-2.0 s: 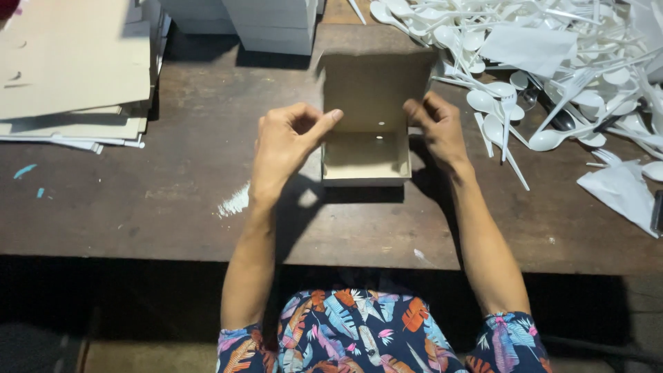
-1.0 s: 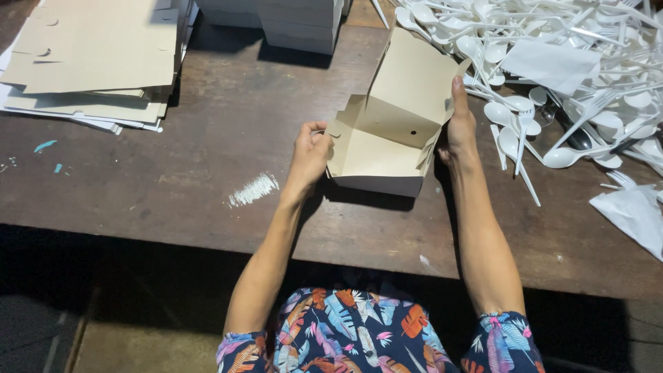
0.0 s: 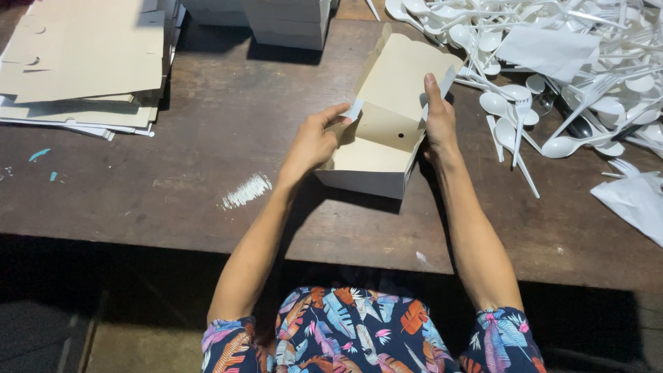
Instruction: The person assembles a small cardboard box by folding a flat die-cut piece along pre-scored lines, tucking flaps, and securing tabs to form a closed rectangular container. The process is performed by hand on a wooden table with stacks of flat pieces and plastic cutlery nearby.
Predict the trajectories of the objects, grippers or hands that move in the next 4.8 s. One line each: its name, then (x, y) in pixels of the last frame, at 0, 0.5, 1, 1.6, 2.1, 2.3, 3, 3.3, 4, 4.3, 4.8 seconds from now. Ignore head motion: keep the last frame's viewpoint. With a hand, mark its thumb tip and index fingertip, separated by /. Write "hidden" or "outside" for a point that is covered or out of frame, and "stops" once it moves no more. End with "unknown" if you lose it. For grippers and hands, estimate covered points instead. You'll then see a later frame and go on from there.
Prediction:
small white cardboard box: (385, 124) (385, 123) (383, 124) (383, 126) (387, 125) (388, 125) (387, 119) (382, 132) (380, 115) (378, 115) (387, 110)
left hand: (337, 130)/(351, 106) (326, 132)/(346, 111) (321, 139)/(347, 117) (323, 138)/(342, 120) (331, 131)/(326, 140) (331, 135)/(336, 130) (341, 135)/(340, 108) (331, 128)/(327, 117) (338, 132)/(338, 115) stops
right hand: (427, 73)/(423, 90) (428, 74)/(424, 88) (428, 74)/(423, 88) (433, 70)/(422, 78) (444, 77)/(438, 71) (447, 75)/(428, 68) (429, 87)/(441, 91) (410, 119)/(432, 80) (334, 111)/(350, 121) (335, 114)/(349, 114) (341, 143)/(347, 128)

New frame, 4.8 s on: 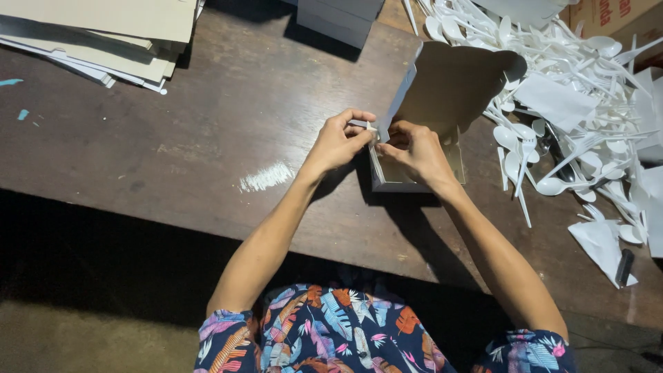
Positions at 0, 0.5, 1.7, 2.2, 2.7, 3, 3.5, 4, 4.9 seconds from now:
small white cardboard box: (429, 124) (425, 121) (421, 125) (422, 123) (416, 131) (426, 136) (425, 132) (411, 136) (412, 138)
left hand: (372, 137)/(374, 119) (375, 134)/(373, 121) (391, 144)/(384, 118) (376, 134)/(376, 115) (394, 125)/(362, 86) (521, 119)/(490, 117) (503, 91)/(492, 89) (470, 119)/(479, 105) (480, 122)/(486, 114)
right hand: (378, 147)/(383, 133) (383, 131)/(377, 129) (380, 136)/(378, 143) (388, 139)/(388, 136) (470, 97)/(493, 94) (473, 109)/(487, 109) (473, 112)/(482, 108) (477, 111)/(472, 109) (476, 113)/(473, 111)

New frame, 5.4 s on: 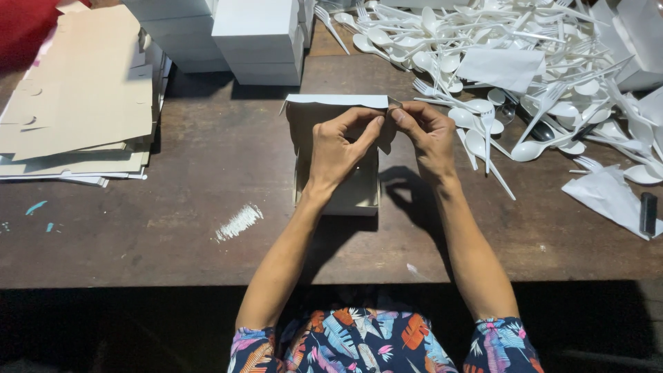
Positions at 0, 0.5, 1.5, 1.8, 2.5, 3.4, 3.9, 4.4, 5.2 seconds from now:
small white cardboard box: (338, 154) (338, 154) (331, 142) (359, 142) (357, 149) (354, 157) (357, 155) stops
left hand: (382, 120)/(385, 115) (383, 118)/(384, 115) (375, 123)/(378, 116) (349, 122)/(340, 117) (322, 112)/(314, 96) (314, 119)/(314, 111) (321, 120)/(319, 111) (326, 120)/(326, 111) (332, 125)/(333, 119)
right hand: (396, 111)/(397, 107) (390, 116)/(391, 112) (383, 119)/(392, 111) (407, 106)/(418, 94) (405, 95)/(420, 73) (339, 103)/(332, 92) (339, 126)/(333, 123) (341, 125)/(340, 120) (337, 125)/(336, 126)

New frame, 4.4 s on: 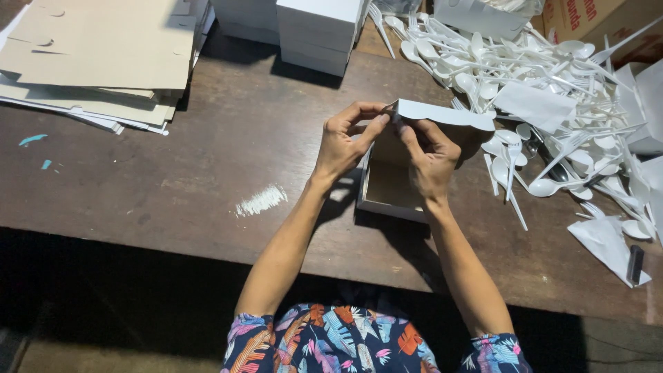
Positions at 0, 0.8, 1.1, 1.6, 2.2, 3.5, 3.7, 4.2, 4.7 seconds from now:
small white cardboard box: (414, 159) (417, 158) (418, 157) (428, 152) (429, 151) (427, 164) (425, 165) (422, 172) (413, 162)
left hand: (388, 117)/(390, 108) (393, 124)/(395, 117) (394, 125)/(398, 115) (400, 134)/(400, 109) (402, 136)/(409, 115) (385, 149)/(405, 132) (379, 171)/(402, 154) (380, 210)/(401, 170) (390, 202)/(397, 150)
right hand: (400, 125)/(401, 120) (400, 124)/(397, 125) (396, 124)/(399, 120) (408, 120)/(409, 120) (414, 123)/(418, 117) (479, 159)/(481, 139) (472, 175)/(470, 154) (458, 203)/(474, 154) (455, 149)/(464, 141)

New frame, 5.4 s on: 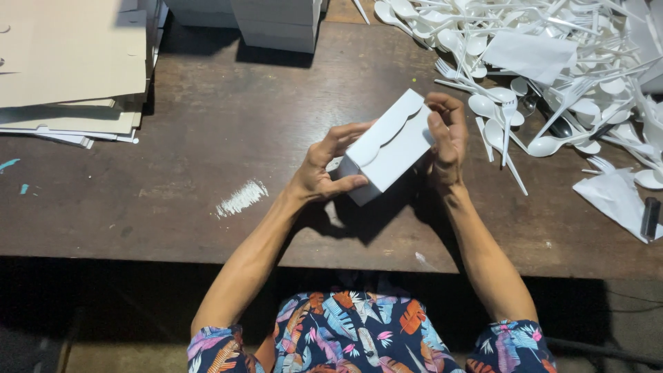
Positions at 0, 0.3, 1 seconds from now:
left hand: (371, 181)/(370, 123) (357, 177)/(366, 122) (355, 208)/(354, 139)
right hand: (435, 113)/(433, 95) (449, 118)/(419, 90) (465, 110)/(401, 94)

